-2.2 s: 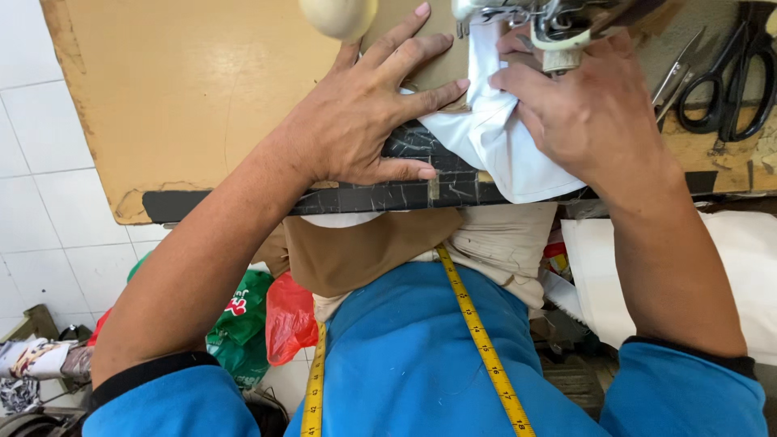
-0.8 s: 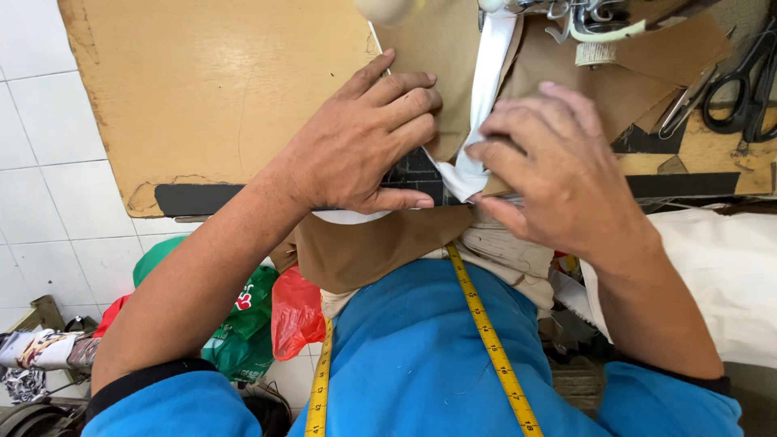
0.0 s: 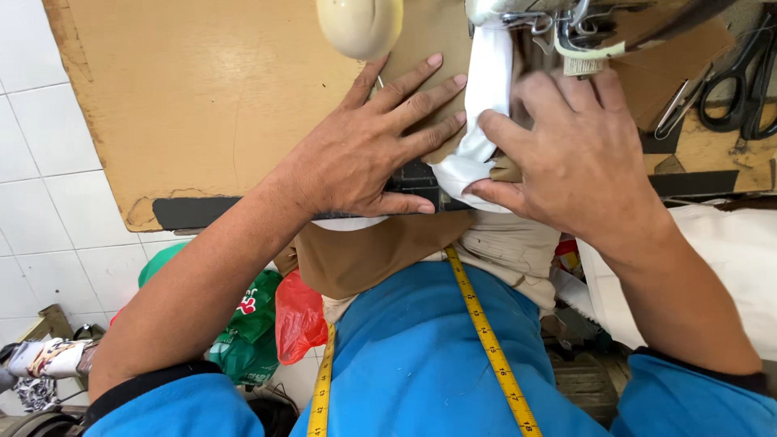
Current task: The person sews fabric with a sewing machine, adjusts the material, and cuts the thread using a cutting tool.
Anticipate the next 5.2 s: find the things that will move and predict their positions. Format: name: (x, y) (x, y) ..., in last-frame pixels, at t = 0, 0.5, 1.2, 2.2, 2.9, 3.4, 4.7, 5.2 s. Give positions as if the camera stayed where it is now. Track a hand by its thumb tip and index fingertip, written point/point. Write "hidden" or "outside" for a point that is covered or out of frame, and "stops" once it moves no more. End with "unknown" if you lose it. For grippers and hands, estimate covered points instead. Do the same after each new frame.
brown fabric piece with white pocket lining: (488, 85) (495, 85) (498, 63) (492, 61) (491, 54) (485, 50) (482, 56) (491, 61)
left hand: (440, 212)/(466, 115) (438, 215)/(467, 121) (456, 185)/(477, 76) (434, 174)/(447, 73) (431, 89)/(431, 85) (416, 88)/(432, 78) (429, 167)/(452, 98) (433, 170)/(452, 98)
right hand: (471, 188)/(486, 106) (474, 181)/(519, 128) (530, 125)/(506, 69) (479, 136)/(460, 122) (449, 156)/(482, 114) (457, 111)/(477, 119) (490, 89)/(476, 63) (485, 139)/(479, 142)

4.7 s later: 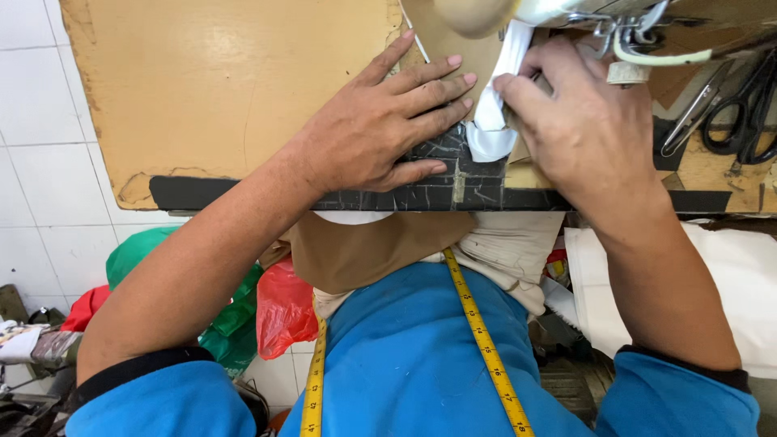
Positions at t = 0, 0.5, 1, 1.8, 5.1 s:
brown fabric piece with white pocket lining: (510, 61) (519, 66) (527, 65) (526, 57) (294, 29)
left hand: (447, 166)/(476, 99) (449, 169)/(476, 99) (460, 170)/(481, 91) (473, 162)/(492, 55) outside
right hand: (513, 94)/(503, 67) (504, 143)/(499, 145) (484, 145)/(502, 127) (539, 111)/(520, 79) unknown

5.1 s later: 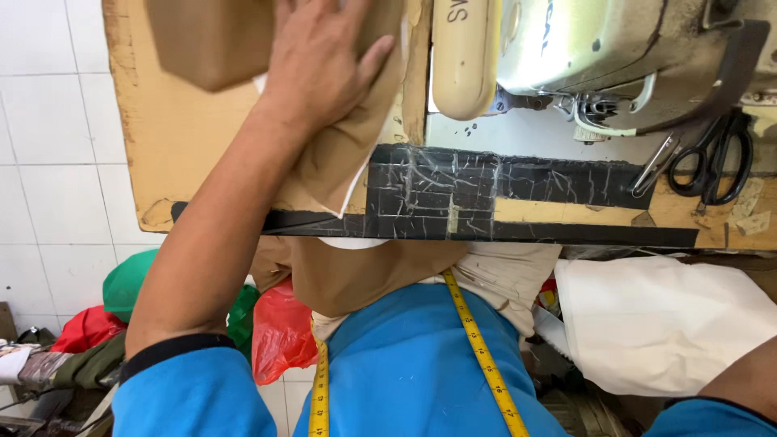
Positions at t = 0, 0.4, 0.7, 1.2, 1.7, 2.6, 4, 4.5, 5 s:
brown fabric piece with white pocket lining: (310, 85) (264, 132) (280, 136) (269, 152) (261, 144) (280, 159) (209, 295) (351, 348) (359, 295)
small metal thread snips: (657, 164) (657, 164) (619, 154) (506, 166) (378, 125) (523, 202) (512, 270) stops
left hand: (395, 46)/outside (334, 121)/(327, 69) (316, 77)/(303, 48) (294, 80)/(284, 86) (287, 84)/(282, 85) (190, 81)/(167, 76) outside outside unknown

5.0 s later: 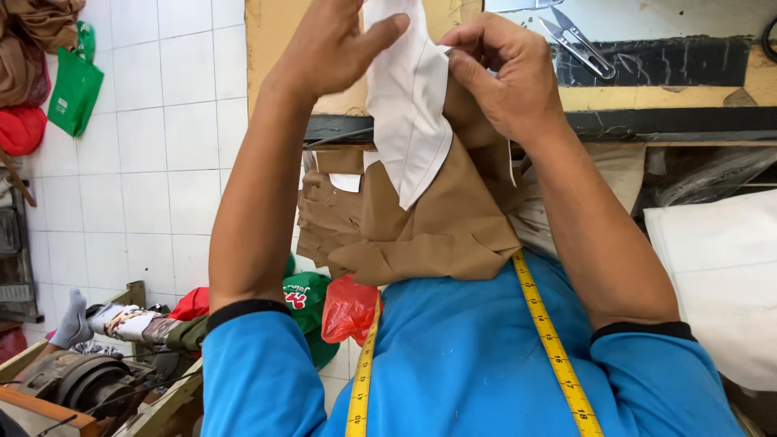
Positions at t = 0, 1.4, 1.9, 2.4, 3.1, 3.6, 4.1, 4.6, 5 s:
brown fabric piece with white pocket lining: (425, 152) (337, 101) (342, 92) (356, 94) (361, 112) (364, 122) (344, 137) (342, 137) (334, 141)
right hand: (454, 49)/(446, 44) (441, 136)/(429, 107) (425, 66)/(440, 33) (467, 150)/(478, 150) (390, 245)/(402, 232) (370, 238)/(377, 233) (336, 234)/(338, 218) (359, 161)/(352, 132) (351, 152)/(356, 131)

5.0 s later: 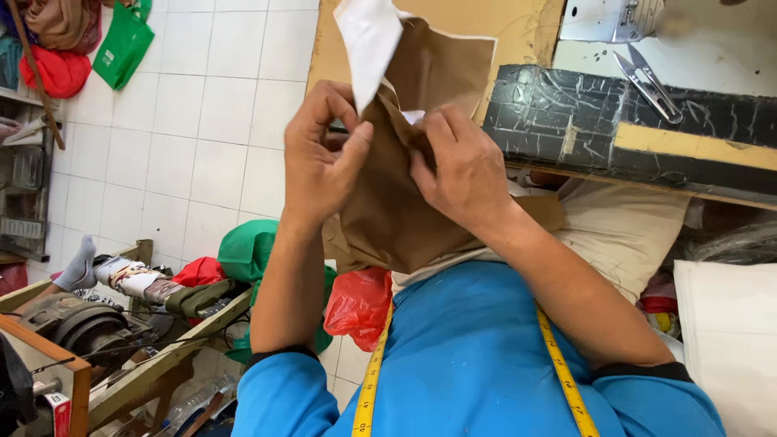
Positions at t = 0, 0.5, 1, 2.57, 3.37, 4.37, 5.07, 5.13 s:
brown fabric piece with white pocket lining: (401, 140) (397, 142) (415, 156) (436, 140) (428, 136) (427, 137) (419, 133) (418, 135)
left hand: (362, 124)/(346, 135) (338, 100)/(324, 120) (345, 121)/(322, 93) (418, 46)/(384, 36) (396, 185)/(412, 182) (402, 222)/(411, 225) (381, 190)/(381, 171) (377, 189)/(376, 169)
right hand: (411, 154)/(422, 134) (451, 155)/(450, 152) (394, 124)/(372, 96) (548, 87)/(552, 112) (516, 100)/(504, 93) (522, 81)/(525, 82) (495, 100)/(496, 91) (496, 102)/(499, 95)

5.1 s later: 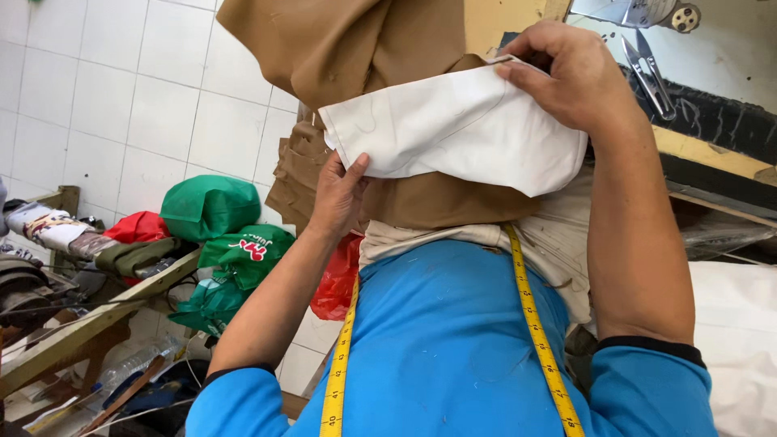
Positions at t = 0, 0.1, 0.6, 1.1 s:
brown fabric piece with white pocket lining: (413, 97) (410, 99) (386, 97) (384, 104)
left hand: (364, 156)/(363, 135) (359, 155)/(358, 132) (311, 129)/(304, 108) (284, 110)/(278, 44)
right hand: (501, 70)/(502, 60) (502, 72)/(505, 65) (488, 117)/(493, 106) (442, 184)/(449, 175)

